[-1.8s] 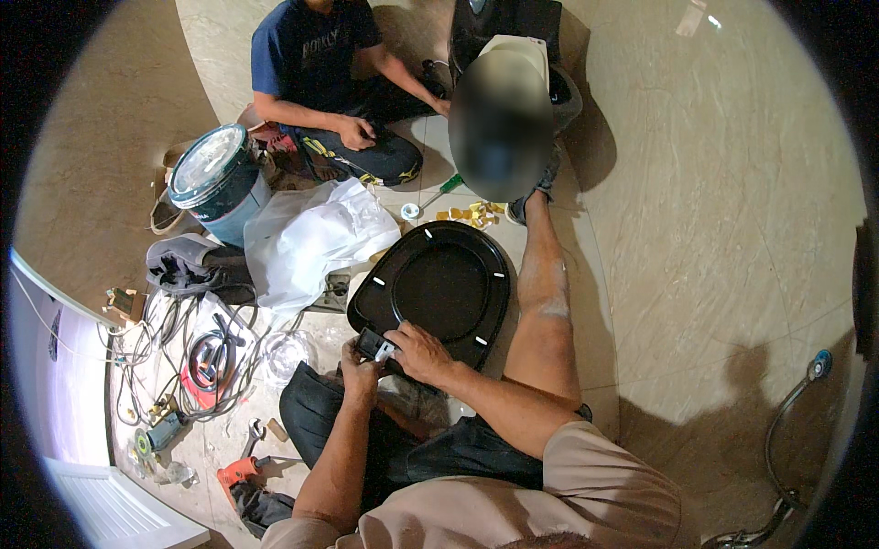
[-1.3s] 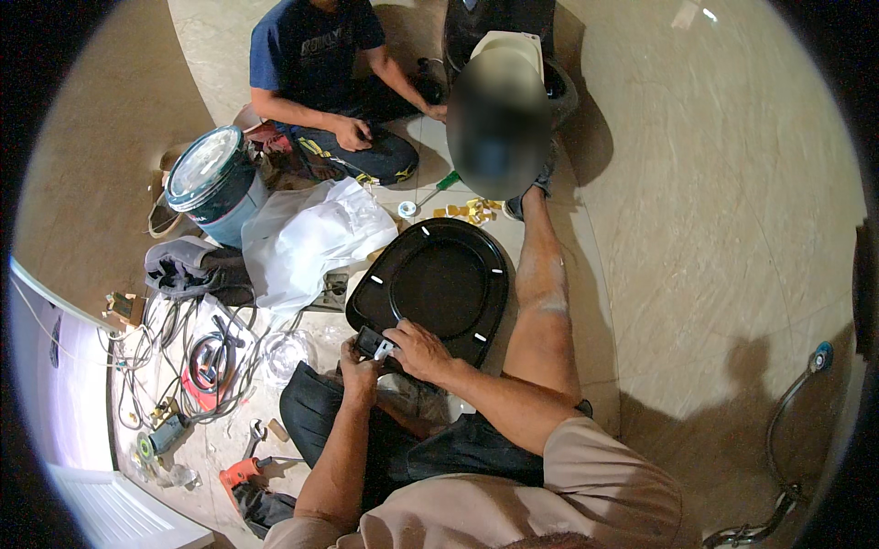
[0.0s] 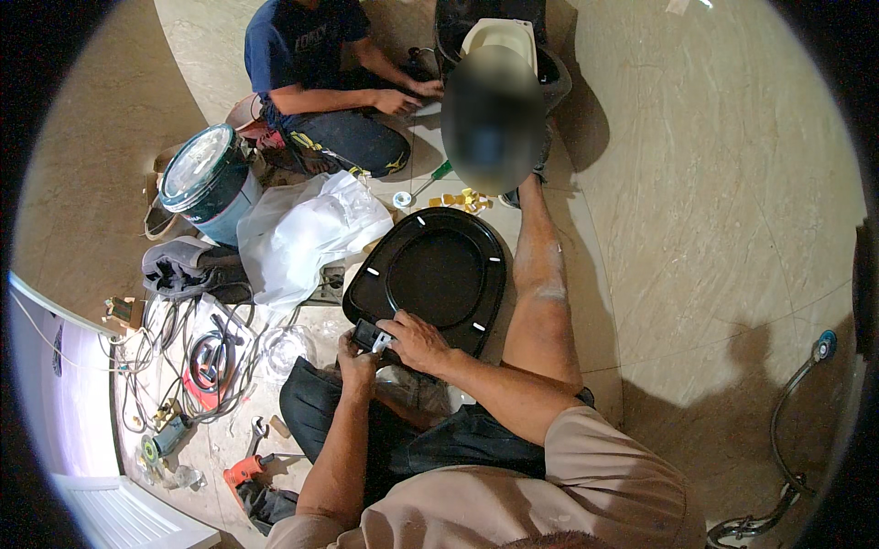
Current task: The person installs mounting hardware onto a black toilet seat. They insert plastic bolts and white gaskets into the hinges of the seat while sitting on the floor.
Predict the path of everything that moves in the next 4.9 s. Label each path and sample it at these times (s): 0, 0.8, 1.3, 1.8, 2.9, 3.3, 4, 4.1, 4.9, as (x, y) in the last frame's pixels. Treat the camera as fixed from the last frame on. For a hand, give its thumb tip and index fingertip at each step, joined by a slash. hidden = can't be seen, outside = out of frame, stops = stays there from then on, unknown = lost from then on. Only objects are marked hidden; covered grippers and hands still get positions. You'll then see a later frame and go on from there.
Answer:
white slotted plastic bracket: (380, 343) (381, 342) (383, 341) (385, 338) (382, 351) (397, 326) (400, 324) (400, 321) (408, 318)
left hand: (379, 347)/(360, 327) (379, 349)/(363, 328) (380, 347)/(363, 329) (385, 344)/(365, 326) (363, 334)/(364, 324) (365, 333)/(364, 324) (372, 334)/(366, 325) (374, 334)/(366, 325) (375, 345)/(361, 327)
right hand: (394, 344)/(382, 324) (396, 344)/(379, 319) (395, 342)/(386, 320) (397, 341)/(380, 315) (399, 341)/(383, 336) (409, 328)/(398, 316) (405, 332)/(400, 316) (403, 333)/(398, 317) (408, 319)/(401, 319)

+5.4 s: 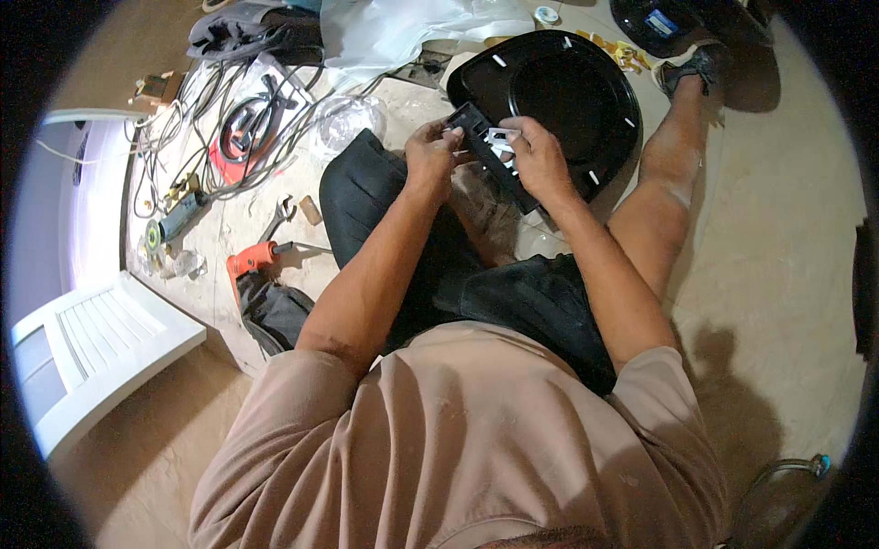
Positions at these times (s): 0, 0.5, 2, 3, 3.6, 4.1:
left hand: (464, 128)/(454, 119) (481, 135)/(478, 134) (472, 144)/(446, 114) (488, 153)/(464, 110) (493, 151)/(464, 106) (496, 150)/(465, 104)

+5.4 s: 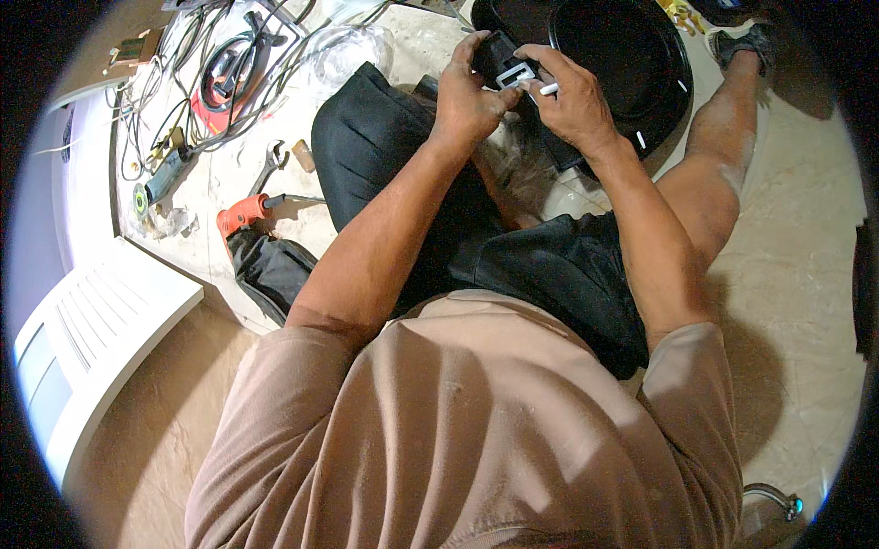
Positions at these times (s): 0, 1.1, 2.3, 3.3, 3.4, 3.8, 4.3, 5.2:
black toilet seat: (588, 66) (604, 80) stops
white slotted plastic bracket: (515, 77) (520, 79) hidden (510, 75) (517, 78) (531, 83) (538, 84) (539, 87)
white plastic bolt: (549, 89) (567, 83) (542, 95) (562, 94) (552, 92) (546, 95) (519, 80) (521, 95)
left hand: (519, 91)/(489, 37) (527, 91)/(506, 65) (521, 103)/(513, 83) (519, 94)/(499, 77) (526, 98)/(507, 79) (533, 103)/(521, 83) (536, 102)/(528, 89) (537, 108)/(529, 85)
right hand: (524, 79)/(519, 52) (560, 95)/(566, 84) (547, 105)/(548, 95) (567, 103)/(567, 94) (559, 103)/(560, 92) (551, 102)/(550, 89) (543, 95)/(548, 71) (545, 99)/(548, 81)

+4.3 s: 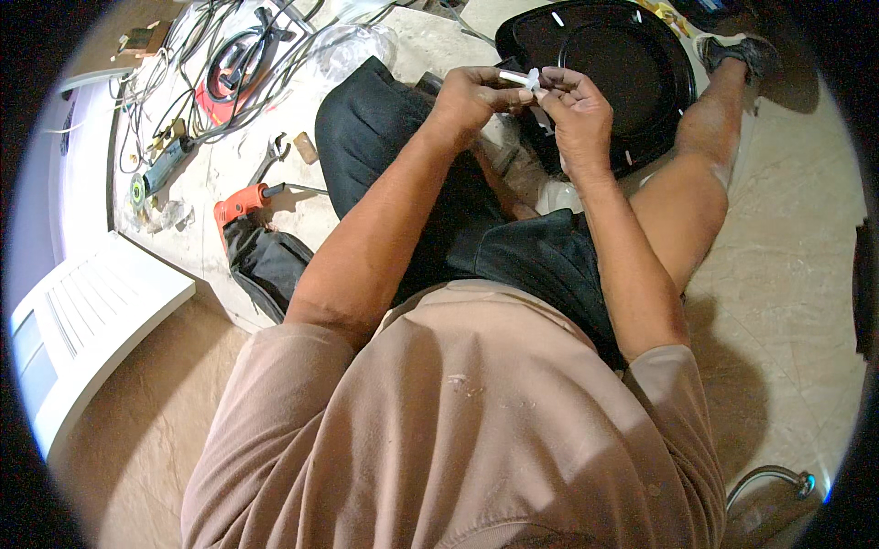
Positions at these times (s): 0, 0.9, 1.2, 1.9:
white plastic bolt: (515, 77) (517, 91) (525, 91) (543, 92)
left hand: (531, 97)/(523, 87) (532, 103)/(525, 82) (525, 99)/(523, 84) (515, 87)/(515, 78)
right hand: (537, 91)/(542, 69) (540, 94)/(542, 78) (538, 100)/(539, 78) (544, 97)/(547, 87)

